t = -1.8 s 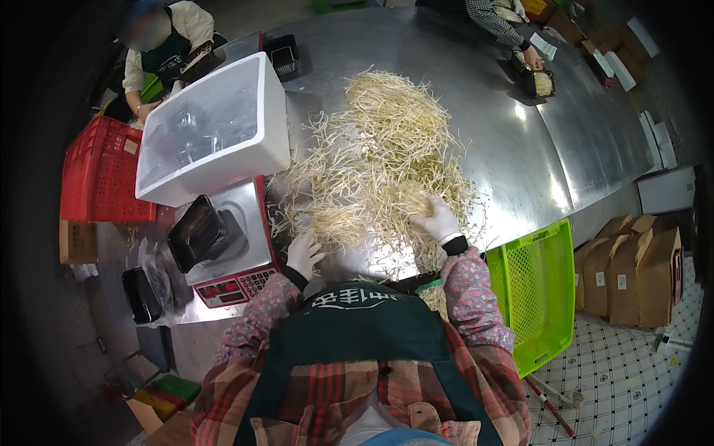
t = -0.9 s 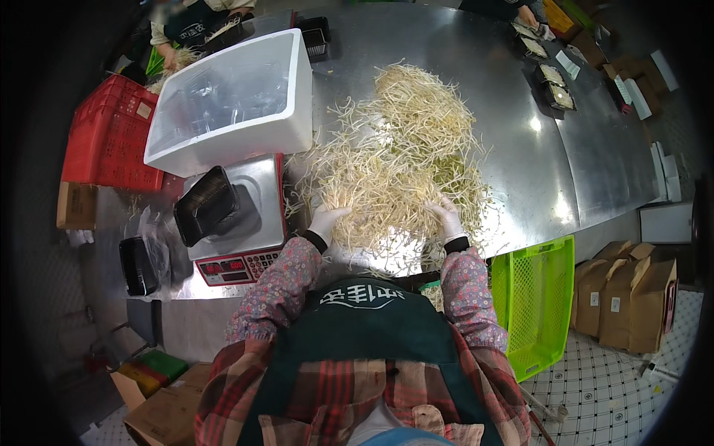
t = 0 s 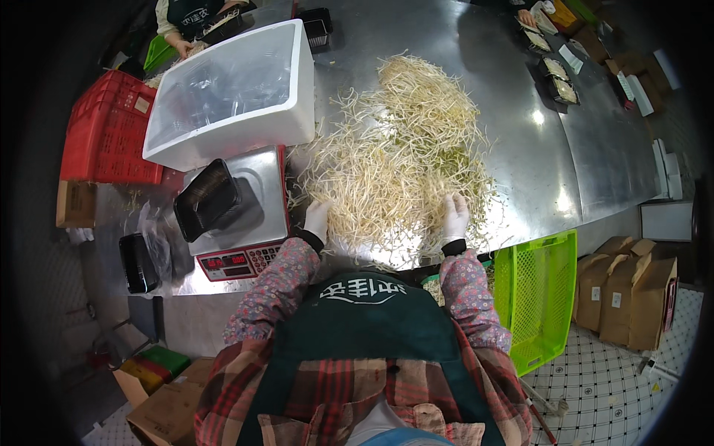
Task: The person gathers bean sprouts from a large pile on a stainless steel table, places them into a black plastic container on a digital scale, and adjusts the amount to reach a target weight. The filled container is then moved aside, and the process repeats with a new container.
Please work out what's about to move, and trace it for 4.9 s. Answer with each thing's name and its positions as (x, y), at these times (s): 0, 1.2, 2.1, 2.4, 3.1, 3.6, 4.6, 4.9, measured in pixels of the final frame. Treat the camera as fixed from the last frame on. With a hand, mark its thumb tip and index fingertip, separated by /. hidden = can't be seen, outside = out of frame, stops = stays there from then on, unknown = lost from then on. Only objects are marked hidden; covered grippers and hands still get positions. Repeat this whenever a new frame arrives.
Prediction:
black plastic tray: (206, 200) (206, 200) (206, 200) (206, 200) (206, 200) (206, 200) (206, 200) (224, 190)
large bunch of bean sprouts: (377, 203) (366, 194) (384, 189) (379, 202) (387, 208) (380, 208) (410, 182) (408, 178)
left hand: (332, 200)/(333, 198) (351, 250)/(340, 208) (338, 214)/(346, 195) (361, 245)/(374, 214) (370, 216)/(372, 188) (355, 231)/(370, 197) (186, 224)/(165, 223) (197, 207)/(192, 202)
right hand: (447, 194)/(450, 189) (384, 236)/(393, 186) (427, 200)/(432, 176) (394, 210)/(403, 173) (407, 214)/(408, 199) (392, 207)/(403, 181) (405, 185)/(406, 166) (399, 182)/(396, 161)

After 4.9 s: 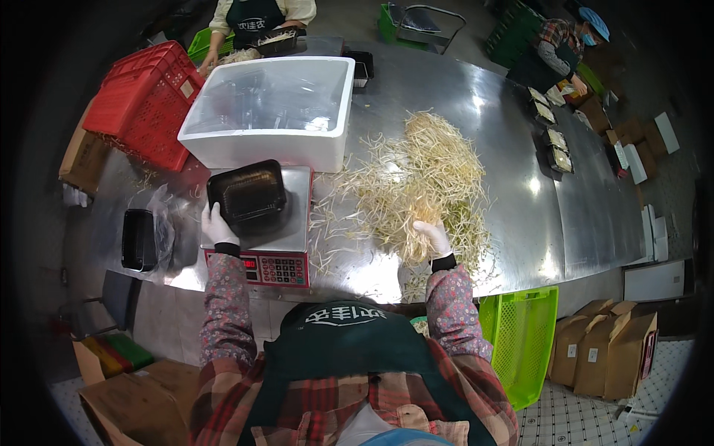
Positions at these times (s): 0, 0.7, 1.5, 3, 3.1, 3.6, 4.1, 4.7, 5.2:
black plastic tray: (248, 195) (290, 203) (266, 207) stops
large bunch of bean sprouts: (419, 221) (278, 208) (277, 205) (263, 207) stops
small bunch of bean sprouts: hidden hidden hidden (384, 199) (383, 201) (383, 222) (384, 223) (386, 229) (390, 237)
left hand: (217, 203)/(213, 197) (253, 211)/(254, 197) (266, 212)/(261, 194) (370, 205)/(343, 177) (378, 200)/(359, 177) (347, 231)/(318, 210) (374, 260)/(360, 212) (373, 251)/(378, 212) (351, 243)/(358, 227)
right hand: (413, 222)/(412, 204) (285, 227)/(276, 182) (300, 206)/(296, 188) (406, 215)/(418, 192) (397, 210)/(407, 187) (372, 156)/(375, 136) (409, 239)/(409, 214) (401, 248)/(405, 206) (430, 251)/(434, 236)

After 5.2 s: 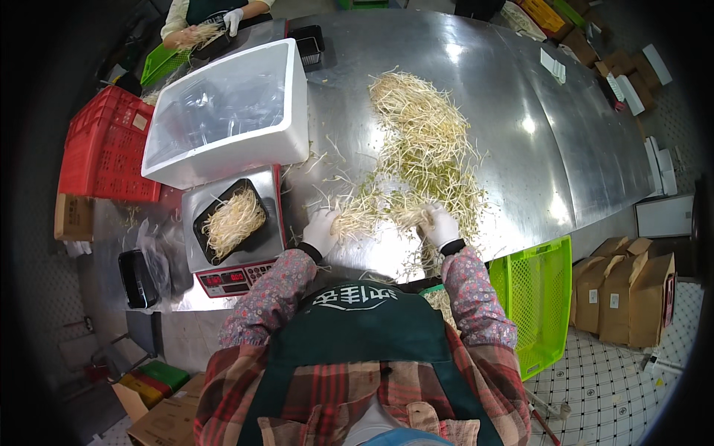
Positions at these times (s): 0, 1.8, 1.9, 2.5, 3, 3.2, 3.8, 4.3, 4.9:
small bunch of bean sprouts: (377, 215) (364, 232) (364, 232) (366, 192) (239, 221) (239, 218) (239, 214) (248, 209) (234, 222)
left hand: (336, 230)/(340, 213) (343, 257)/(343, 242) (343, 258)/(343, 243) (282, 264)/(284, 260) (221, 226)/(204, 209) (229, 225)/(215, 207) (224, 217)/(203, 197) (251, 225)/(227, 197) (209, 228)/(196, 217)
right hand: (422, 222)/(424, 205) (364, 260)/(387, 212) (362, 261)/(382, 213) (364, 212)/(363, 197) (240, 241)/(218, 212) (245, 233)/(219, 202) (257, 214)/(226, 165) (272, 181)/(276, 174) (227, 216)/(217, 185)

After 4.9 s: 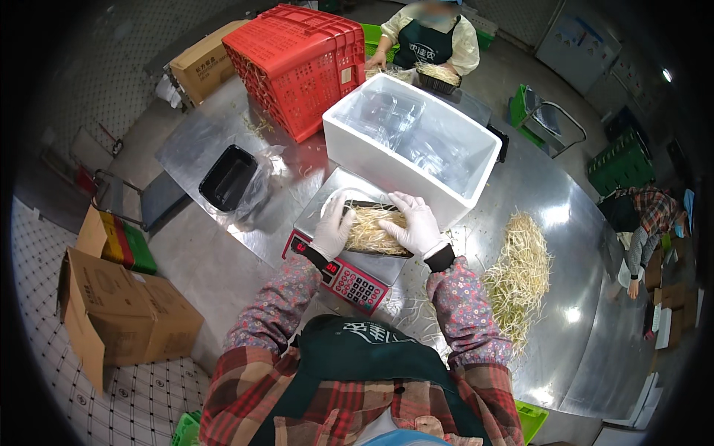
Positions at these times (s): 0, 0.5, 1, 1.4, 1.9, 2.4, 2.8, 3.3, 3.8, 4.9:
clear plastic lid: hidden hidden hidden hidden hidden hidden (436, 168) (460, 195) (379, 226) (377, 231)
left hand: (351, 214)/(342, 194) (363, 229)/(361, 206) (379, 250)/(372, 203) (380, 247)/(374, 202) (389, 244)/(390, 214) (379, 254)/(378, 204) (334, 245)/(334, 230) (323, 228)/(319, 203) (350, 205)/(344, 204) (342, 243)/(340, 243)
right hand: (383, 223)/(393, 195) (370, 235)/(375, 212) (383, 220)/(387, 203) (374, 221)/(375, 207) (386, 220)/(398, 202) (429, 172)/(446, 151) (455, 165)/(454, 162) (484, 184)/(478, 176) (409, 210)/(417, 204) (408, 255)/(414, 254)

